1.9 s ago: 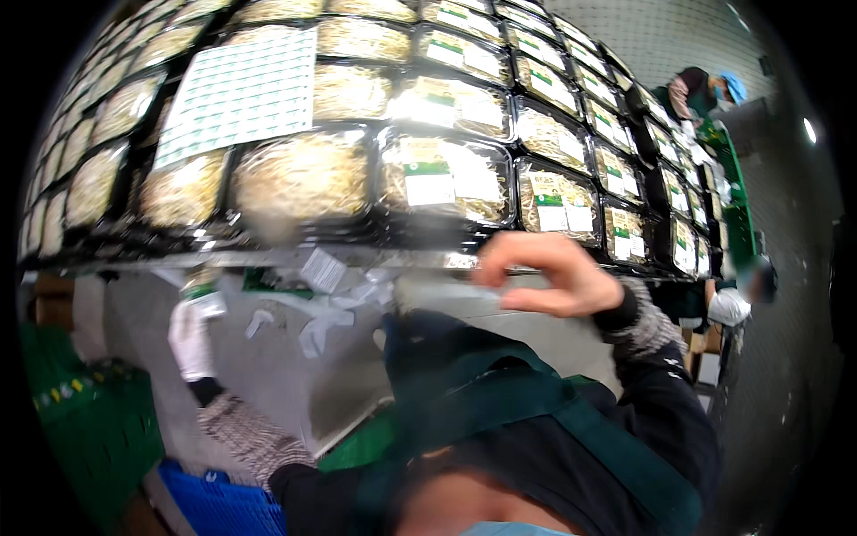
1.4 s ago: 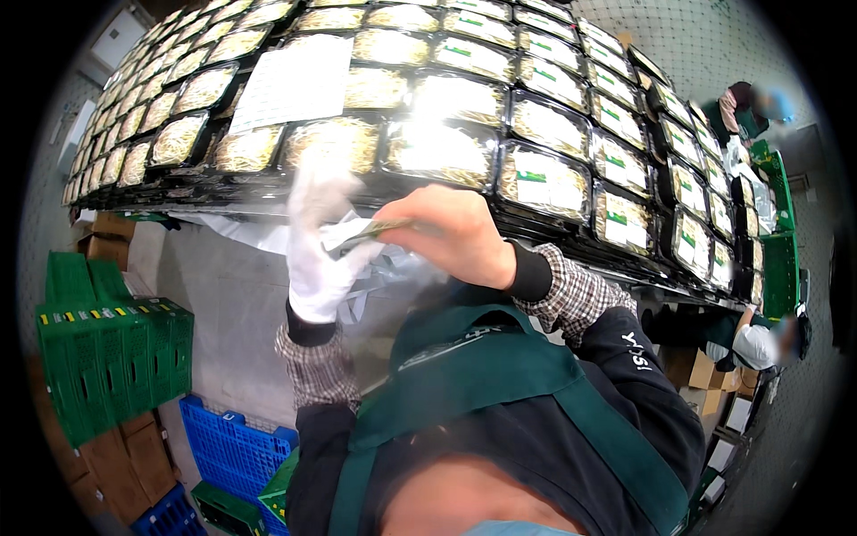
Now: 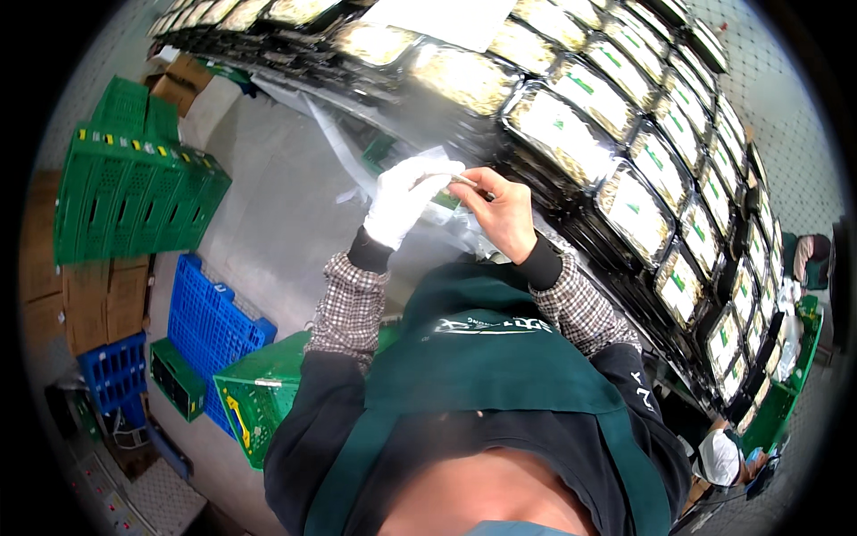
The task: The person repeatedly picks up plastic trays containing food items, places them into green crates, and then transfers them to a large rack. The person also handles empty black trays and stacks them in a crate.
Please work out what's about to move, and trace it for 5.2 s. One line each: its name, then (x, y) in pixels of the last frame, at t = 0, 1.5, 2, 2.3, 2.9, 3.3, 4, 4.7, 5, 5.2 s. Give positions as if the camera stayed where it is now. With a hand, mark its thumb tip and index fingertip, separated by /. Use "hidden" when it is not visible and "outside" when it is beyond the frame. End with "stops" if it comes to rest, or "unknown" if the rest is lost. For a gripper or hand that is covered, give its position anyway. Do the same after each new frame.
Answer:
green plastic crate with yellow handles: (268, 395) (268, 395) (268, 395) (268, 395) (268, 395) (268, 395) (310, 453) (326, 423) (309, 426) (331, 420)
pair of bean sprout trays: (573, 118) (573, 118) (561, 102) (559, 88) (281, 411) (325, 420) (315, 426) stops
pair of bean sprout trays: hidden (724, 337) (771, 355) (800, 295) (337, 243) (264, 410) (288, 377) stops
left hand: (439, 181)/(447, 167) (626, 139)/(615, 117) (539, 63)/(505, 61) (568, 45)/(539, 47) (286, 451)/(290, 436) (342, 443)/(347, 434) (407, 414)/(410, 422) (364, 481)/(359, 489) (342, 403)/(351, 391) (326, 398)/(336, 387)
right hand: (459, 192)/(464, 176) (747, 353)/(741, 356) (796, 369)/(798, 374) (830, 332)/(828, 334) (274, 293)/(262, 273) (234, 426)/(229, 423) (238, 407)/(230, 408) (276, 330)/(275, 315) (290, 381)/(274, 367) (375, 365)/(361, 346)

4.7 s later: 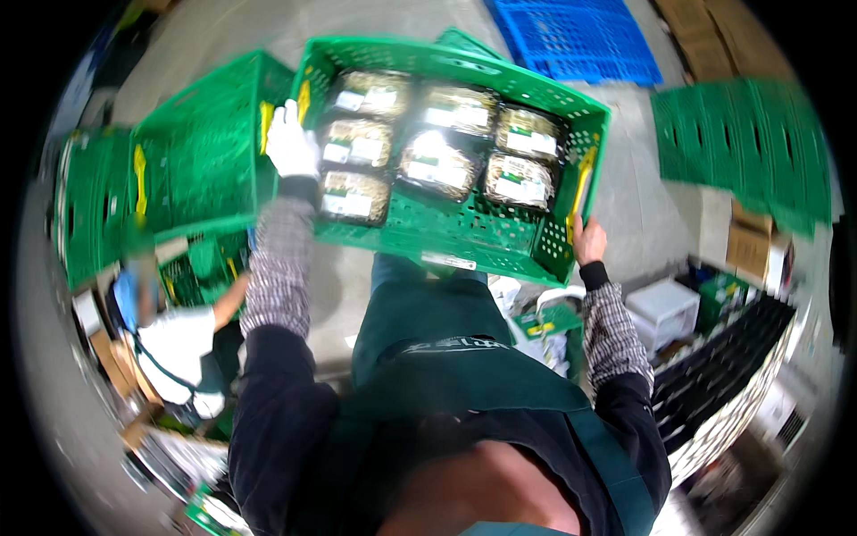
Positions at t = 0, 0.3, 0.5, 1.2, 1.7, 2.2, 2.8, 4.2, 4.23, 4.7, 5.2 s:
green plastic crate with yellow handles: (442, 158) (456, 143) (436, 156) stops
pair of bean sprout trays: hidden hidden hidden (466, 496) (495, 522) (403, 172) (389, 209) hidden hidden hidden hidden
pair of bean sprout trays: hidden hidden hidden (345, 515) outside (536, 281) (544, 272) hidden hidden hidden hidden
pair of bean sprout trays: hidden hidden hidden hidden hidden hidden hidden outside outside (520, 524) outside
pair of bean sprout trays: hidden hidden hidden hidden hidden hidden hidden outside outside (332, 533) outside
left hand: (321, 135)/(311, 115) (437, 168)/(439, 181) (455, 152)/(455, 167) (492, 494)/(494, 502) (518, 523)/(529, 517) (360, 145)/(367, 142) (387, 192)/(383, 193) (544, 520)/(549, 524) (544, 524)/(550, 525) (549, 513)/(558, 511) (608, 502)/(614, 490)
right hand: (576, 211)/(585, 219) (551, 252)/(577, 246) (507, 400)/(528, 401) (331, 532)/(326, 527) outside (583, 293)/(586, 295) (592, 254)/(586, 259) outside outside outside outside

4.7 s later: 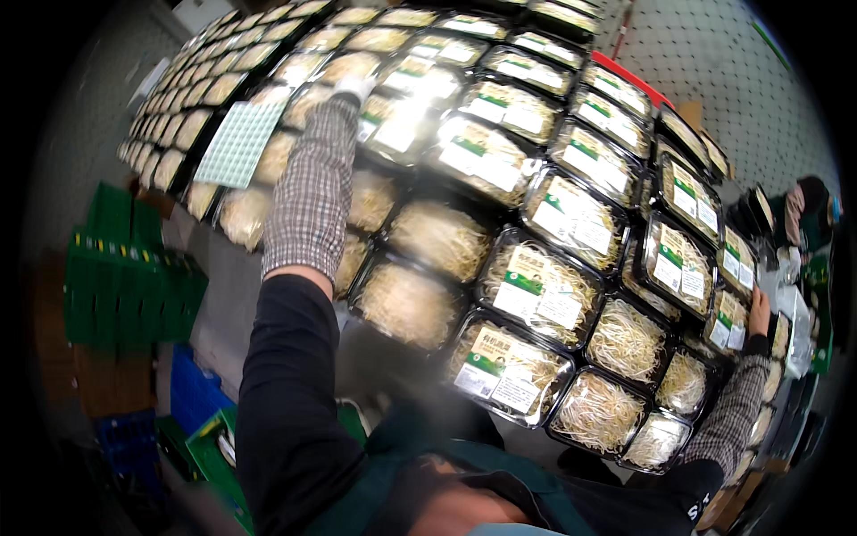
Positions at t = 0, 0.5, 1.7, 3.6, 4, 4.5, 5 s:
pair of bean sprout trays: (404, 105) (151, 373) hidden hidden hidden hidden hidden
pair of bean sprout trays: (730, 288) (643, 119) hidden hidden hidden hidden hidden
labelled bean sprout tray: hidden hidden hidden (360, 534) (257, 515) hidden hidden
labelled bean sprout tray: hidden hidden hidden (240, 397) (254, 419) hidden hidden
left hand: (371, 87)/(362, 80) (148, 312)/(150, 313) (220, 411)/(202, 409) (330, 535)/outside (248, 531)/(244, 527) (234, 441)/(235, 443) (212, 390)/(199, 381)
right hand: (758, 283)/(755, 286) (611, 11)/outside (297, 318)/(276, 301) (206, 423)/(211, 415) (215, 425)/(214, 422) (270, 370)/(272, 362) (659, 220)/(662, 216)

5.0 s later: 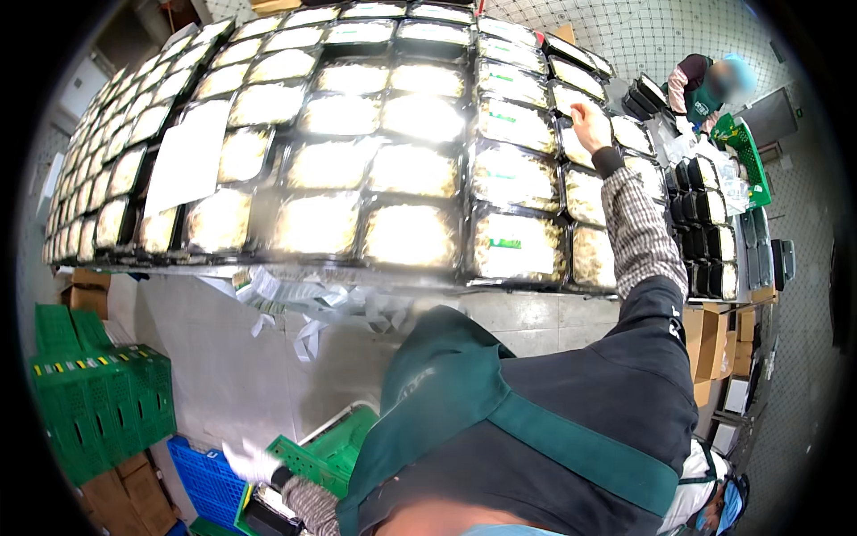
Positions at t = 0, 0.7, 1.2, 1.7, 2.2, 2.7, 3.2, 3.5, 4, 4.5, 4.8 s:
pair of bean sprout trays: (517, 212) (519, 228) (304, 526) (299, 510) hidden hidden hidden hidden hidden hidden hidden
pair of bean sprout trays: hidden (512, 73) (388, 46) (247, 460) (247, 507) (276, 490) hidden hidden hidden hidden hidden
pair of bean sprout trays: hidden hidden hidden hidden hidden hidden hidden (525, 101) (510, 55) stops
left hand: (242, 445)/(224, 444) (485, 213)/(482, 211) (280, 535)/outside (272, 484)/(270, 488) (312, 496)/(287, 515) (304, 527)/(288, 534) (308, 500)/(296, 500) (209, 366)/(194, 356) (327, 34)/(315, 34) (343, 12)/(320, 24) (347, 15)/(323, 22)
right hand: (570, 108)/(571, 105) (539, 70)/(539, 66) (369, 9)/outside (204, 452)/(205, 452) (216, 507)/(208, 502) (309, 513)/(307, 510) (269, 303)/(246, 307) (503, 82)/(517, 73) (508, 47)/(510, 51) (532, 38)/(543, 49) (539, 42)/(554, 52)

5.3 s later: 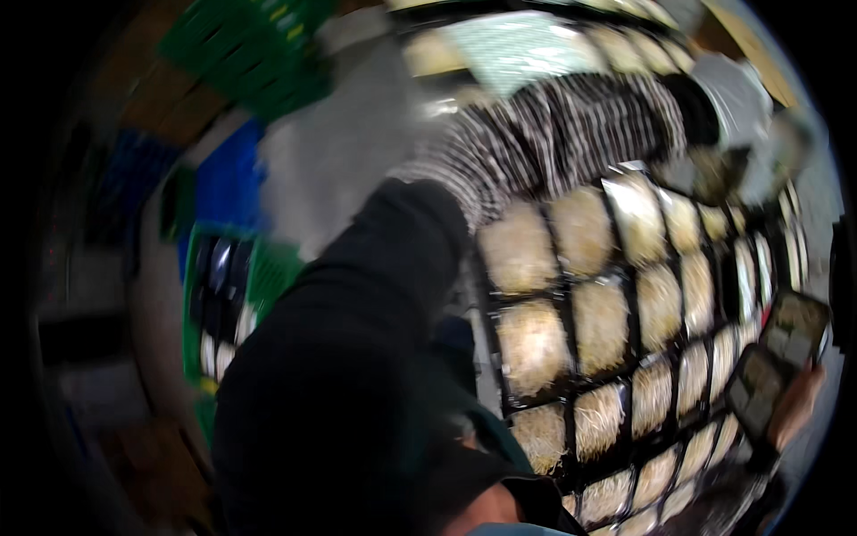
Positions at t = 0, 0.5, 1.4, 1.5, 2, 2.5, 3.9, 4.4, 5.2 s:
green plastic crate with yellow handles: (234, 301) (234, 301) (234, 301) (234, 301) (234, 301) (201, 347) (171, 186) (155, 166) (148, 188)
pair of bean sprout trays: (737, 163) (183, 393) (207, 400) (201, 392) (215, 378) (337, 347) stops
pair of bean sprout trays: (777, 362) (226, 311) hidden hidden hidden hidden hidden hidden hidden
left hand: (761, 134)/(746, 108) (182, 403)/(183, 410) (196, 413)/(197, 423) (193, 403)/(196, 404) (218, 385)/(213, 382) (226, 400)/(215, 396) (173, 284)/(177, 285) (140, 226)/(143, 226) (142, 224)/(145, 224)
right hand: (808, 365)/(811, 363) (204, 265)/(206, 250) (203, 377)/(203, 369) (195, 363)/(189, 350) (219, 369)/(199, 354) (256, 397)/(246, 390) (191, 121)/(198, 120) (169, 103)/(172, 101) (156, 143)/(159, 140)

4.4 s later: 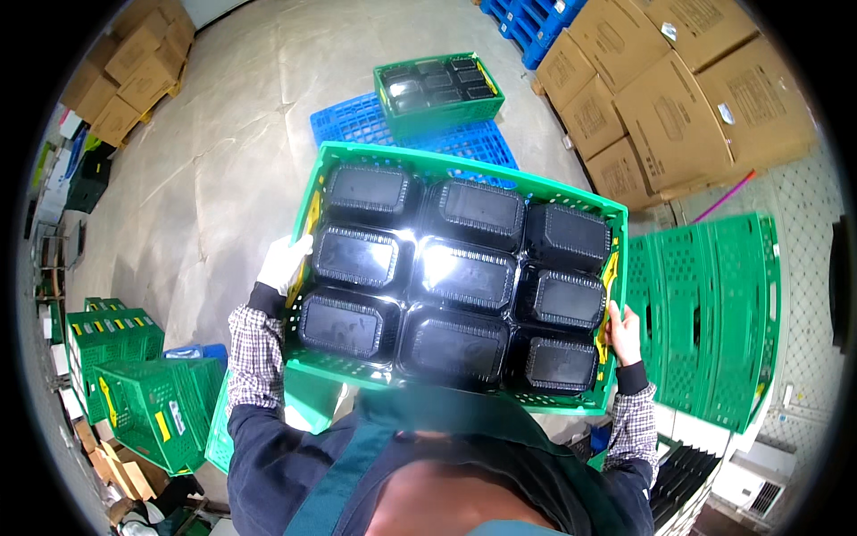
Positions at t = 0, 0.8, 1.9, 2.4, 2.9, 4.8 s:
green plastic crate with yellow handles: (458, 279) (466, 87) (446, 90) (446, 89) (418, 46) hidden
left hand: (309, 239)/(311, 248) (384, 78)/(385, 86) (389, 73)/(384, 75) (434, 219)/(428, 230) (225, 131)/(226, 139) unknown
right hand: (610, 302)/(608, 313) (555, 74)/(560, 81) (530, 71)/(533, 70) (494, 64)/(497, 65) (414, 60)/(416, 59) outside

